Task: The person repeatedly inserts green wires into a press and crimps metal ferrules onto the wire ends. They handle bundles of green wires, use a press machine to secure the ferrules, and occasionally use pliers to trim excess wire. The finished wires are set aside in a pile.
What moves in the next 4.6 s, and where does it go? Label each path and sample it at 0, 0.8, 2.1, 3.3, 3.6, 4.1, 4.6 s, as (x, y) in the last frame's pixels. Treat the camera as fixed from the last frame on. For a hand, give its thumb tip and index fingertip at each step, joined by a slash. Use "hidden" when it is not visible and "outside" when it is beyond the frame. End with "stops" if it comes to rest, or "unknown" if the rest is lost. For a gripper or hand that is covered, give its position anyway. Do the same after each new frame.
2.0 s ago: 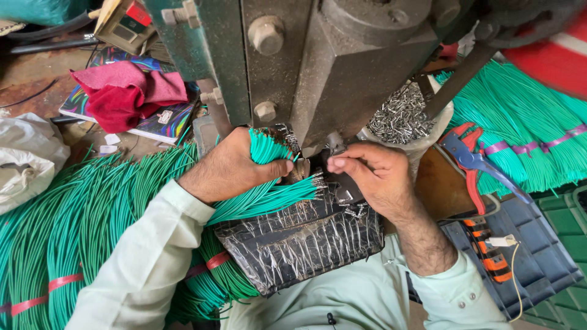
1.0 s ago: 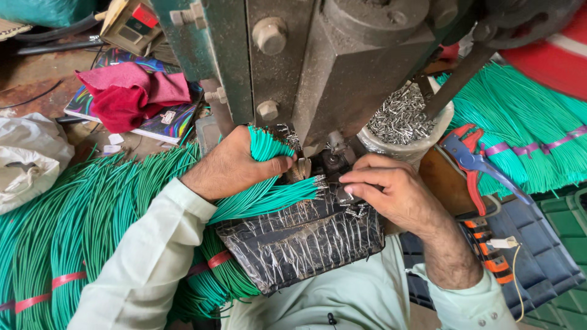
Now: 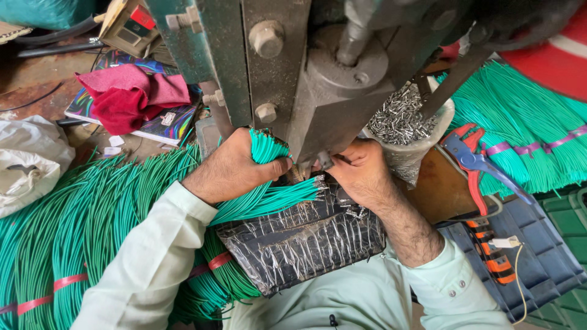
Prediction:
left hand: (287, 167)/(282, 166) (289, 167)/(287, 162) (289, 171)/(291, 164) (290, 170)/(289, 164) (288, 167)/(285, 164) (289, 166)/(291, 157) (291, 171)/(290, 162)
right hand: (321, 157)/(319, 158) (341, 169)/(335, 165) (348, 194)/(346, 188) (346, 162)/(343, 159) (321, 159)/(319, 158) (317, 161)/(318, 161) (346, 189)/(345, 183)

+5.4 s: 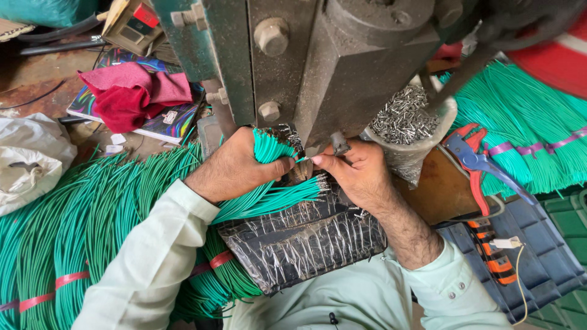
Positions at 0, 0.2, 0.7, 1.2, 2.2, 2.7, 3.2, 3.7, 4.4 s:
right hand: (318, 160)/(321, 160) (320, 163)/(321, 162) (362, 201)/(363, 193) (341, 159)/(336, 152) (363, 203)/(361, 193) (347, 162)/(343, 159) (321, 161)/(322, 159) (335, 180)/(329, 173) (326, 156)/(323, 152)

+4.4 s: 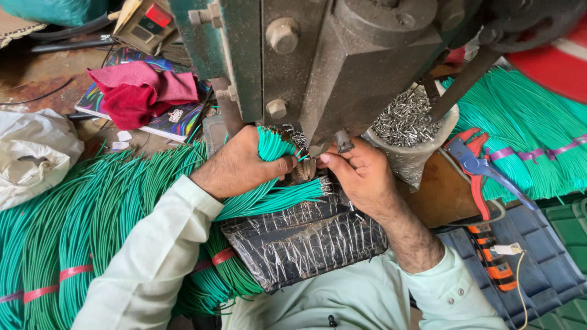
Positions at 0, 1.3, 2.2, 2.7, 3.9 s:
left hand: (292, 166)/(289, 162) (295, 167)/(294, 160) (294, 166)/(294, 159) (294, 169)/(294, 164) (296, 177)/(300, 168)
right hand: (327, 157)/(325, 153) (342, 164)/(337, 158) (333, 177)/(328, 172) (352, 191)/(350, 183) (401, 136)/(396, 122)

